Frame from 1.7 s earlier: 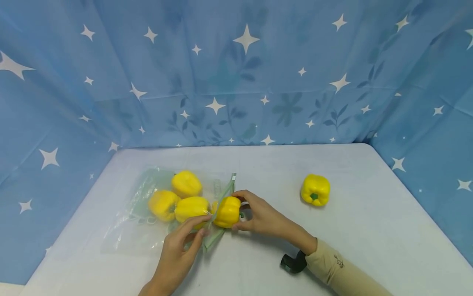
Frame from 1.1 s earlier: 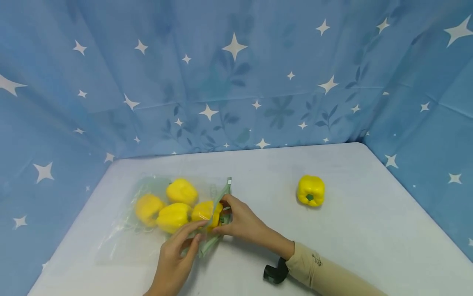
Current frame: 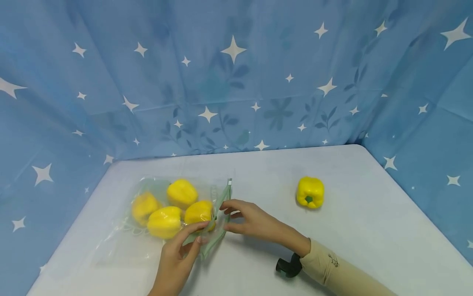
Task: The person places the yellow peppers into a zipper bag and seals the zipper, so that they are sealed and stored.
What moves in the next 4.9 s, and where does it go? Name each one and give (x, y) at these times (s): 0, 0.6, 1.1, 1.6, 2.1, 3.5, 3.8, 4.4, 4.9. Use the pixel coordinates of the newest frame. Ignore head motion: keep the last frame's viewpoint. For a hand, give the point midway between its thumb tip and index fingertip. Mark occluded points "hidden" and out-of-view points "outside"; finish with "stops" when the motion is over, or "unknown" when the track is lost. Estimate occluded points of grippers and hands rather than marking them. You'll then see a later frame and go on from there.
yellow bell pepper: (310, 192) (310, 192) (310, 192) (310, 192) (308, 192) (302, 194) (296, 195) (282, 201) (269, 211)
right hand: (224, 219) (257, 208) (292, 187) (308, 179) (311, 184) (305, 189) (298, 191) (284, 197) (271, 207)

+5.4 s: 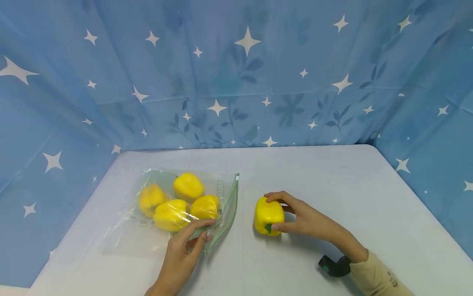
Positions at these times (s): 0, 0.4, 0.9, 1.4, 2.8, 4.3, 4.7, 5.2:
yellow bell pepper: (269, 216) (264, 222) (255, 225) (247, 228) (223, 221) (222, 207) (216, 209) (208, 214)
left hand: (215, 229) (215, 230) (215, 230) (220, 233) (220, 237) stops
right hand: (273, 215) (267, 222) (258, 226) (251, 229) (229, 219) (236, 207) (233, 212) (226, 219)

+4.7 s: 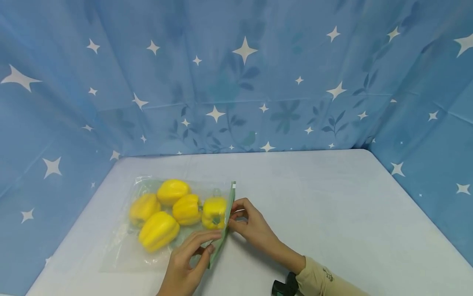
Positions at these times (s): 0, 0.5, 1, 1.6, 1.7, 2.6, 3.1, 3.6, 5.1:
clear zipper bag with green seal: (170, 224) (168, 224) (168, 224) (167, 224) (167, 224) (169, 226) (169, 226) (174, 227) (203, 218)
yellow bell pepper: (215, 213) (207, 217) (197, 220) (196, 222) (225, 217) stops
left hand: (221, 243) (221, 243) (220, 242) (221, 243) (222, 243) (226, 242) (234, 241) (240, 238) (249, 164)
right hand: (232, 215) (224, 222) (219, 228) (220, 231) (221, 229) (247, 190) (236, 187) (239, 187) (254, 177)

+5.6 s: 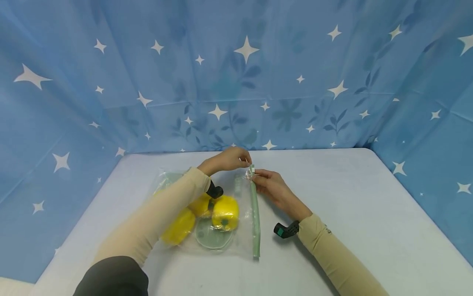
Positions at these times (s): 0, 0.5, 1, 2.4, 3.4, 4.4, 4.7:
right hand: (255, 175) (255, 174) (255, 174) (255, 179) (257, 205) (260, 239) (262, 248)

